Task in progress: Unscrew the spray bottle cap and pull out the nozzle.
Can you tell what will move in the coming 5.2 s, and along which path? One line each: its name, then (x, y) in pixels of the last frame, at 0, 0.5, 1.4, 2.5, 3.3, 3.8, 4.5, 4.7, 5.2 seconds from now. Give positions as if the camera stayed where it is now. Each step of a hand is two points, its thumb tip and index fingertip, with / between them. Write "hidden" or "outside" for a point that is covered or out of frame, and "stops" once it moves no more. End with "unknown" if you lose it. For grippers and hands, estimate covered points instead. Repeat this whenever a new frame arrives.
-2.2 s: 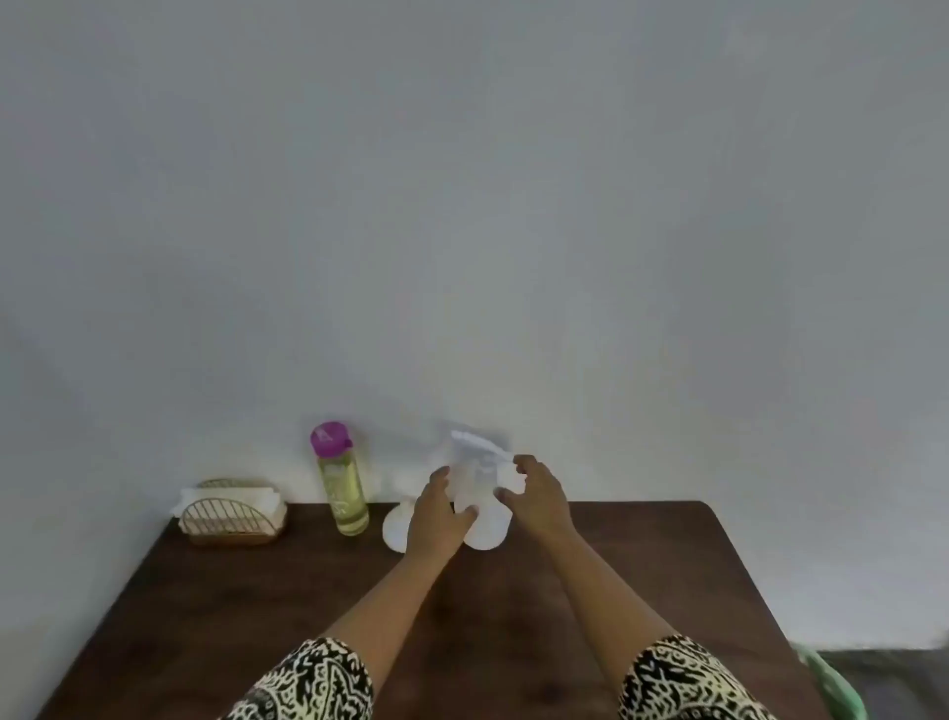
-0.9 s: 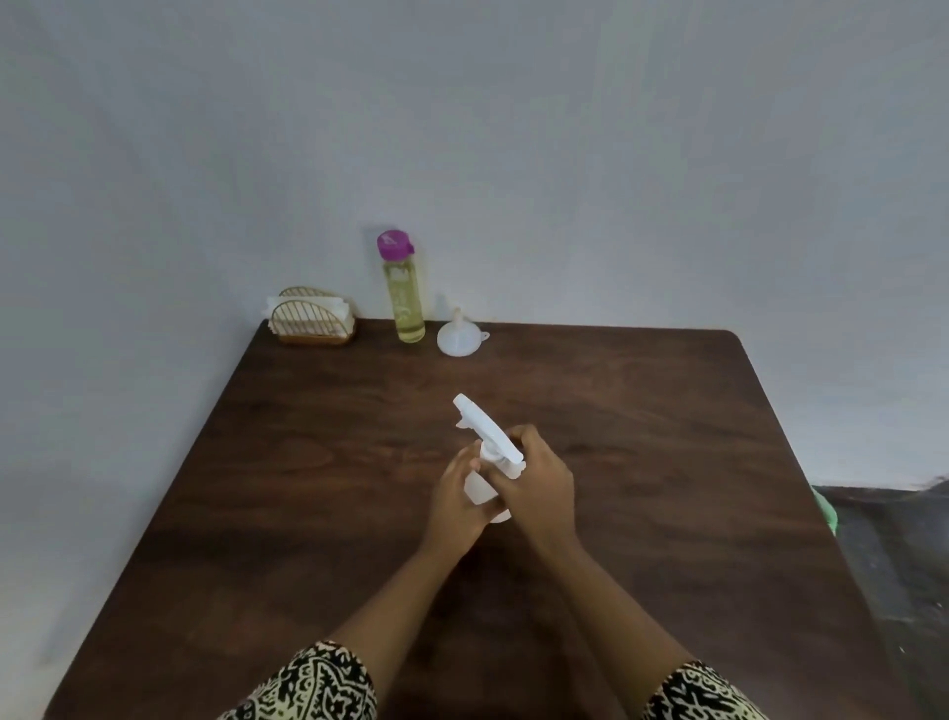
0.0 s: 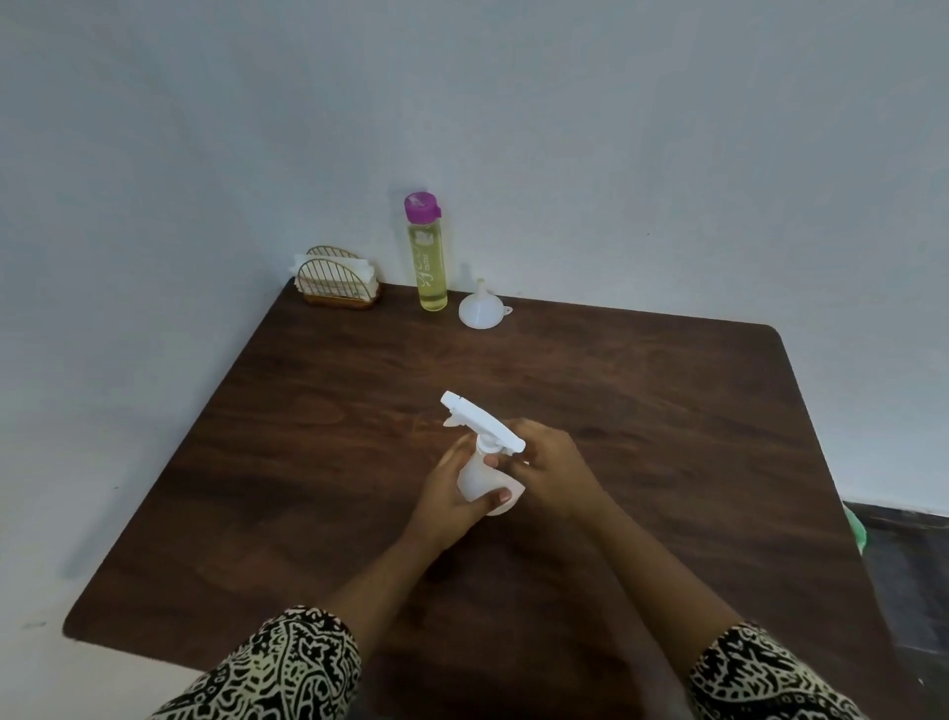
white spray nozzle with tube: (483, 425) (485, 423) (490, 422) (490, 423) (495, 420) (497, 399) (552, 284) (559, 243) (543, 217)
right hand: (485, 452)/(484, 434) (476, 449)/(498, 435) (476, 469)/(493, 406) (490, 460)/(488, 429) (467, 469)/(501, 420) (487, 431)/(497, 402) (526, 327)/(544, 299) (532, 288)/(553, 276) (518, 250)/(526, 250)

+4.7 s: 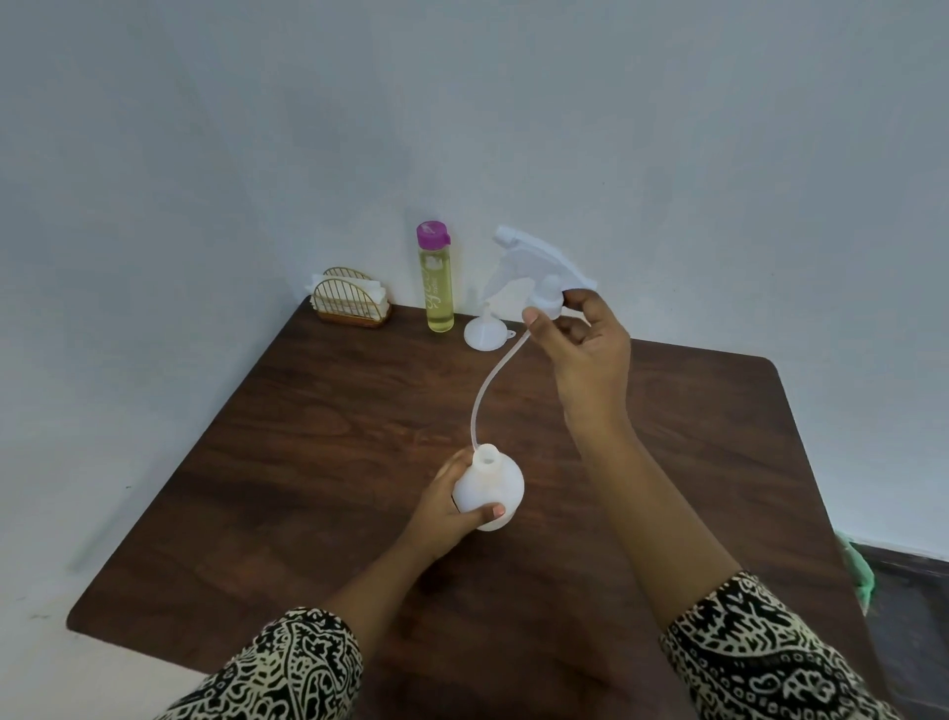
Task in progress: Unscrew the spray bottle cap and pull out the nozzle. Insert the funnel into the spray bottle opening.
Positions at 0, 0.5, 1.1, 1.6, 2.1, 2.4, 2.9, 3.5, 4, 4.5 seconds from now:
white spray bottle body: (489, 488) (489, 489) (489, 488) (488, 487) (489, 488) (489, 486) (481, 472) stops
white spray nozzle with tube: (540, 267) (538, 246) (569, 236) (583, 438) (566, 452) stops
white plastic funnel: (486, 331) (486, 331) (486, 331) (486, 331) (486, 331) (486, 331) (480, 329) (484, 308) (501, 350) (481, 385)
left hand: (504, 505)/(483, 452) (504, 505)/(481, 451) (503, 507)/(478, 449) (503, 508)/(482, 449) (505, 507)/(481, 449) (506, 509)/(481, 451) (499, 491)/(472, 437) (499, 497)/(477, 440) (478, 462)/(450, 408) (432, 372)/(437, 372)
right hand: (527, 309)/(547, 299) (518, 276)/(526, 277) (552, 263)/(558, 262) (577, 465)/(585, 458) (565, 469)/(584, 468) (573, 439)/(599, 438) (489, 324)/(496, 302) (505, 301)/(503, 296) (508, 395)/(513, 376) (482, 424)/(481, 390)

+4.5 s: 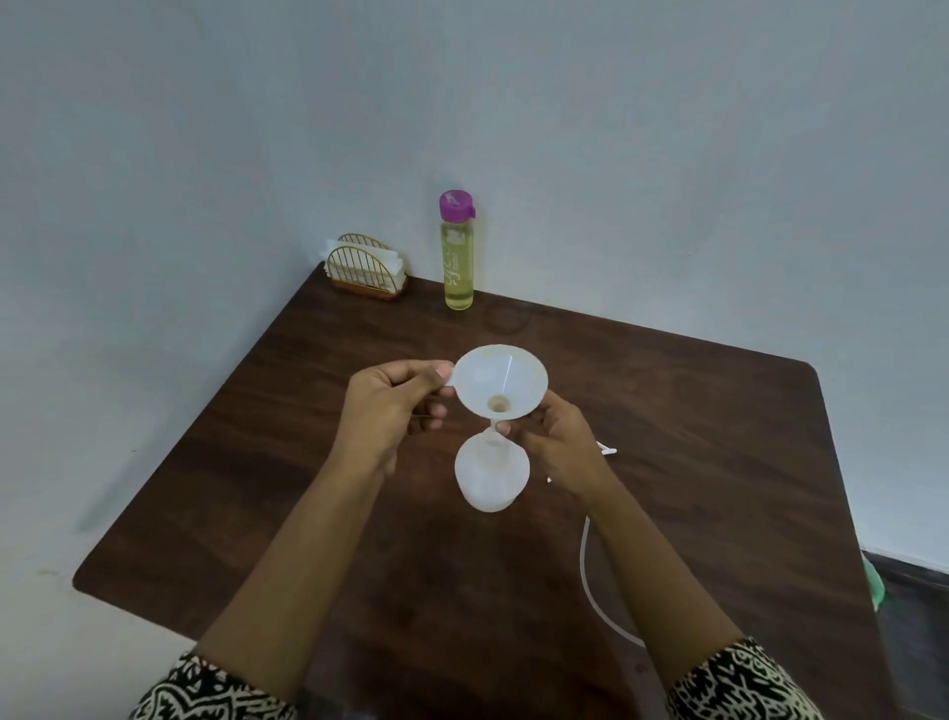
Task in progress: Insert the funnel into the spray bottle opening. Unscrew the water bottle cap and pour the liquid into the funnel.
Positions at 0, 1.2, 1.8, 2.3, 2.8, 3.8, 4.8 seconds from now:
white plastic funnel: (500, 384) (494, 417) stops
clear water bottle of yellow liquid: (458, 264) (458, 264) (458, 264) (446, 264) (365, 364) (310, 563) (323, 567)
purple bottle cap: (457, 205) (457, 205) (457, 205) (441, 198) (343, 252) (235, 494) (274, 526)
left hand: (447, 367)/(452, 367) (442, 393)/(448, 395) (468, 258)/(432, 223) (462, 245)/(442, 238) (392, 327)/(374, 280) (337, 542)/(332, 490) (342, 572)/(340, 512)
right hand: (497, 424)/(498, 387) (551, 387)/(544, 385) (455, 223)/(474, 191) (422, 221)/(445, 188) (296, 284)/(356, 238) (211, 515)/(234, 385) (282, 647)/(177, 479)

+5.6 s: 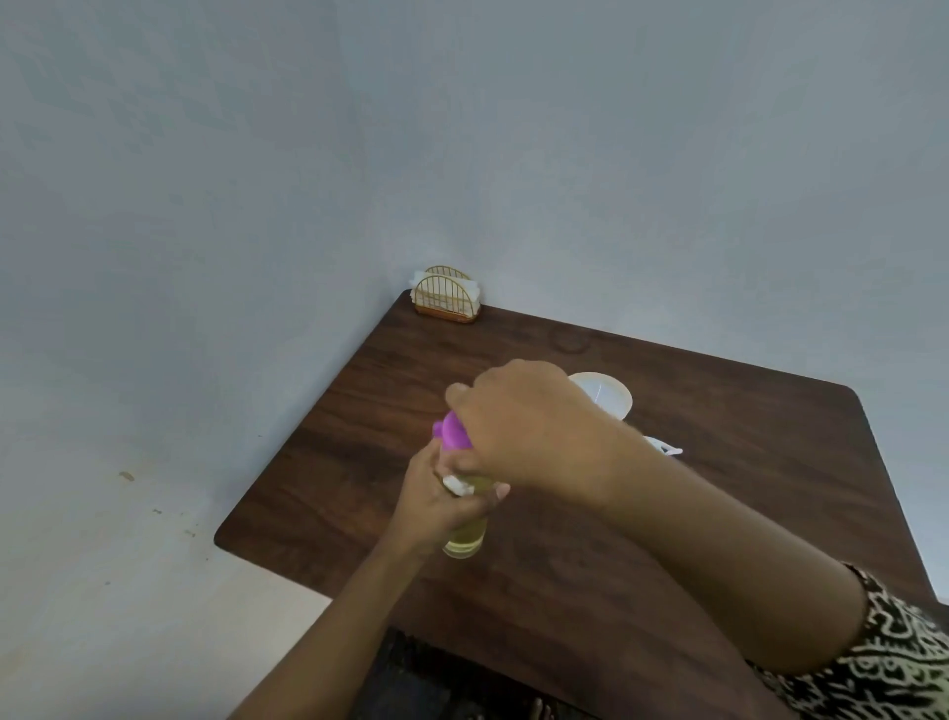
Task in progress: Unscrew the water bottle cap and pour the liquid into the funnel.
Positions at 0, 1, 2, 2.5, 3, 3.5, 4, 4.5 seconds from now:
clear water bottle of yellow liquid: (466, 515) (498, 454) (547, 465) (615, 472) (673, 464) (694, 440) (687, 445) (674, 438)
purple bottle cap: (454, 432) (564, 359) (706, 501) (725, 489) stops
left hand: (506, 490)/(491, 456) (540, 456)/(518, 425) (605, 459)/(558, 435) (688, 476)/(623, 429) (664, 427)/(613, 384) (569, 394)/(564, 401) (568, 386)/(570, 389) (569, 390)/(568, 390)
right hand: (435, 447)/(457, 414) (548, 403)/(518, 343) (680, 518)/(708, 481) (621, 533)/(611, 455) (650, 496)/(668, 441) (670, 465)/(685, 415) (670, 468)/(681, 418) (675, 469)/(677, 416)

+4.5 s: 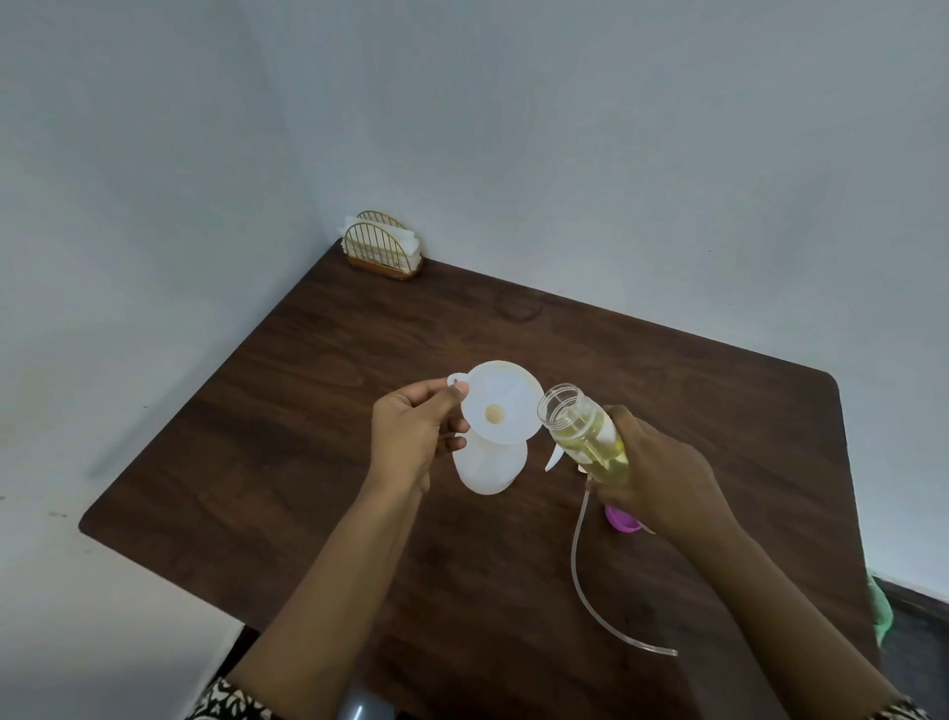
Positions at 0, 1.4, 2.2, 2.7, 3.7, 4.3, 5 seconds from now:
clear water bottle of yellow liquid: (593, 442) (606, 440) (607, 437) stops
right hand: (584, 483)/(596, 419) (614, 481)/(610, 407) (614, 480)/(613, 407) (620, 472)/(617, 403) (630, 455)/(620, 396) (634, 446)/(615, 387) (629, 439)/(618, 387)

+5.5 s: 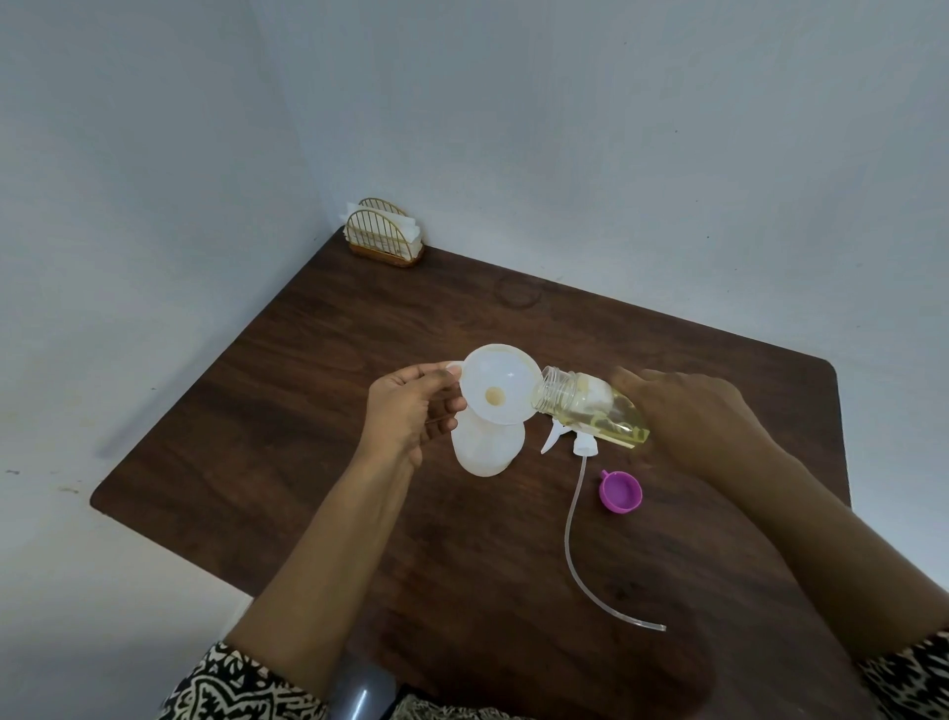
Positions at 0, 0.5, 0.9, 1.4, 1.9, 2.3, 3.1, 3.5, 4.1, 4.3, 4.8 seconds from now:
right hand: (620, 418)/(606, 367) (622, 416)/(606, 369) (619, 411)/(601, 361) (616, 418)/(600, 365) (609, 425)/(597, 365) (609, 425)/(596, 366) (607, 423)/(592, 367) stops

